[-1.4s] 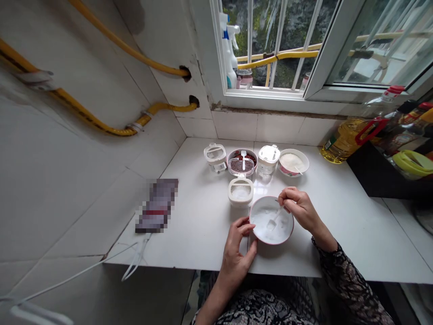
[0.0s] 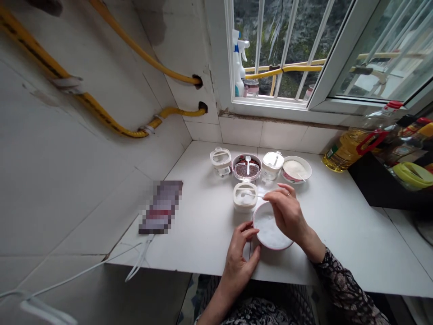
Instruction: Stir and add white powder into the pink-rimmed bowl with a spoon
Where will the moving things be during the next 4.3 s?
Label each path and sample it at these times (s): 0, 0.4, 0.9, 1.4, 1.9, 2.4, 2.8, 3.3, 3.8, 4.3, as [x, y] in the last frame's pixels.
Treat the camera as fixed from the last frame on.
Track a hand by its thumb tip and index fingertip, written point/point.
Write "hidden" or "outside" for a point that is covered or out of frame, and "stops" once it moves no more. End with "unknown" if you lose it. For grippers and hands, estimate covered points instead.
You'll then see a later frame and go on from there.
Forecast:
small white plastic spoon: [256, 195] [276, 209] [274, 219] [275, 214] [258, 196] [279, 215] [276, 223] [279, 217] stops
right hand: [274, 200]/[264, 202] [288, 202]/[283, 209] [284, 208]/[281, 214] [286, 201]/[283, 205] [276, 201]/[264, 204] [290, 205]/[286, 213] [282, 213]/[279, 222] [288, 207]/[284, 214] stops

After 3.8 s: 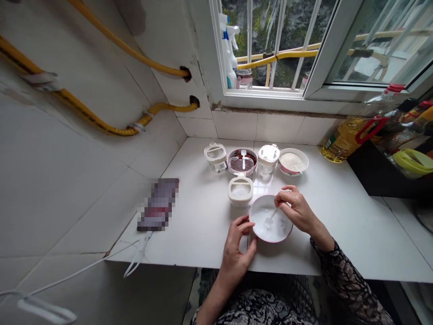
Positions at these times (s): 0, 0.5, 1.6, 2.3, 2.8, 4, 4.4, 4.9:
small white plastic spoon: [273, 215] [274, 213] [254, 187] [269, 209] [272, 210] [261, 187] [274, 219] [275, 211]
right hand: [281, 202]/[278, 210] [284, 201]/[279, 208] [271, 189]/[264, 193] [277, 202]/[273, 208] [283, 197]/[280, 202] [279, 188]/[272, 192] [278, 206]/[276, 215] [286, 197]/[284, 202]

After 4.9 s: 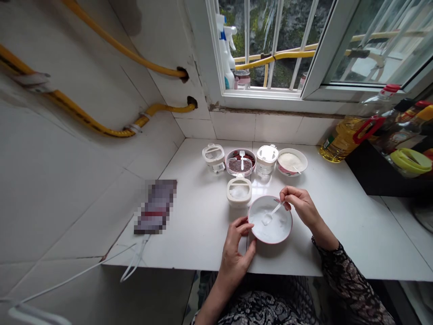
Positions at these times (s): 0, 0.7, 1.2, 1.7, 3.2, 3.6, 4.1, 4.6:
small white plastic spoon: [274, 211] [266, 188] [256, 186] [267, 213] [250, 183] [259, 188] [264, 216] [272, 208]
right hand: [285, 198]/[282, 203] [279, 184]/[277, 186] [275, 191]/[266, 194] [274, 203]/[271, 210] [264, 185]/[256, 189] [277, 187]/[269, 193] [272, 204]/[268, 212] [283, 196]/[279, 201]

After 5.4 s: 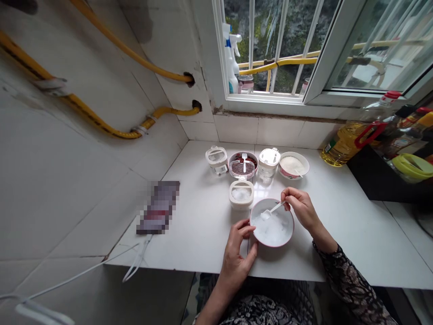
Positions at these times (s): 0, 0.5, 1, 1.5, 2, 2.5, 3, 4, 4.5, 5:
small white plastic spoon: [274, 209] [275, 209] [275, 208] [267, 188] [266, 188] [270, 220] [273, 215] [254, 189] [264, 217] [274, 214]
right hand: [285, 199]/[282, 203] [286, 198]/[283, 202] [286, 198]/[284, 202] [281, 186]/[276, 189] [282, 185]/[278, 187] [277, 209]/[273, 217] [285, 203]/[280, 210] [270, 194]/[258, 197] [275, 209]/[270, 216] [284, 202]/[282, 208]

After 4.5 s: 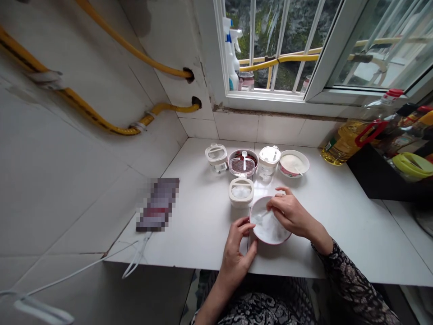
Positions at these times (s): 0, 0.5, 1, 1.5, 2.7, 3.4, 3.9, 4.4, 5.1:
small white plastic spoon: [265, 215] [274, 212] [269, 195] [256, 188] [276, 210] [274, 202] [250, 190] [273, 209] [271, 215]
right hand: [275, 207]/[270, 214] [284, 200]/[282, 206] [282, 187]/[279, 191] [274, 193]/[264, 196] [287, 198]/[285, 202] [284, 193]/[283, 195] [266, 192]/[254, 197] [279, 202]/[277, 209] [279, 203]/[277, 211]

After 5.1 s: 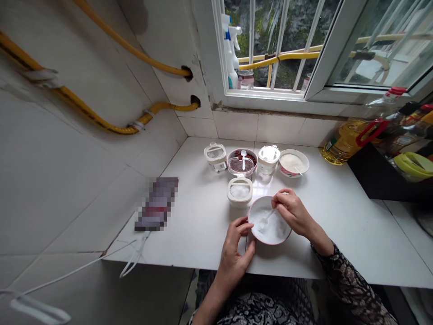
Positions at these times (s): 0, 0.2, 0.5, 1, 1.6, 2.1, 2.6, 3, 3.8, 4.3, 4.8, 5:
small white plastic spoon: [269, 215] [269, 215] [270, 215] [273, 212] [272, 212] [274, 207] [248, 188] [267, 203] [271, 212] [268, 201] [254, 187] [262, 188]
right hand: [278, 203]/[276, 211] [276, 205]/[273, 212] [278, 204]/[274, 212] [284, 200]/[281, 205] [284, 200]/[282, 204] [284, 195]/[283, 199] [267, 189]/[257, 194] [281, 194]/[277, 200] [281, 201]/[278, 207] [281, 190]/[279, 194] [270, 194]/[259, 198] [281, 189]/[273, 192]

